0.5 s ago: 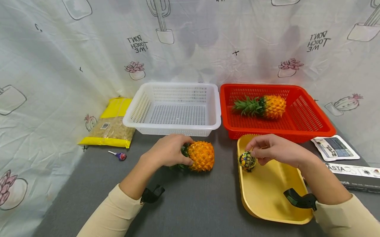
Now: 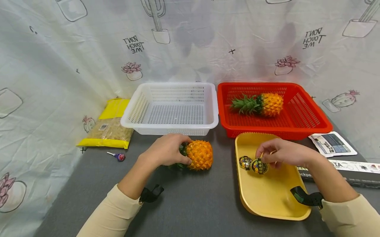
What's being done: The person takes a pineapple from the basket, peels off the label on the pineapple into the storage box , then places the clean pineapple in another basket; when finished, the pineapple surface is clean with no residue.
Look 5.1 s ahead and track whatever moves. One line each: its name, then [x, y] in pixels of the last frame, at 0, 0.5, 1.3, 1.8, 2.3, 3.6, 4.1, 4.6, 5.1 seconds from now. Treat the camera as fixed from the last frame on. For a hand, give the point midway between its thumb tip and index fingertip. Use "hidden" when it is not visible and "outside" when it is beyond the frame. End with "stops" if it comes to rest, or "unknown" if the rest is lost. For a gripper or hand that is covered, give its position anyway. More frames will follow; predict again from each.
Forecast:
small pineapple: [192, 155] [192, 154] [192, 154] [192, 155] [192, 155] [190, 153] [192, 155] [204, 165] [217, 163]
left hand: [190, 153] [190, 153] [191, 154] [191, 154] [190, 153] [189, 152] [189, 148] [170, 127] [156, 125]
right hand: [259, 161] [262, 161] [259, 151] [246, 146] [226, 141] [194, 155] [199, 157] [219, 164] [235, 161]

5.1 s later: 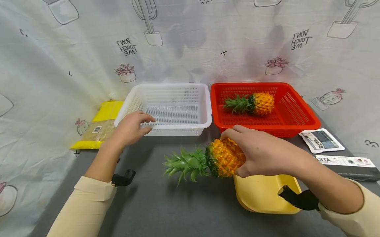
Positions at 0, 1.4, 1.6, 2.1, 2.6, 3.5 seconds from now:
small pineapple: [211, 161] [261, 105] [259, 108] [256, 116] [256, 117] [250, 117]
right hand: [228, 158] [274, 103] [272, 107] [270, 115] [270, 115] unknown

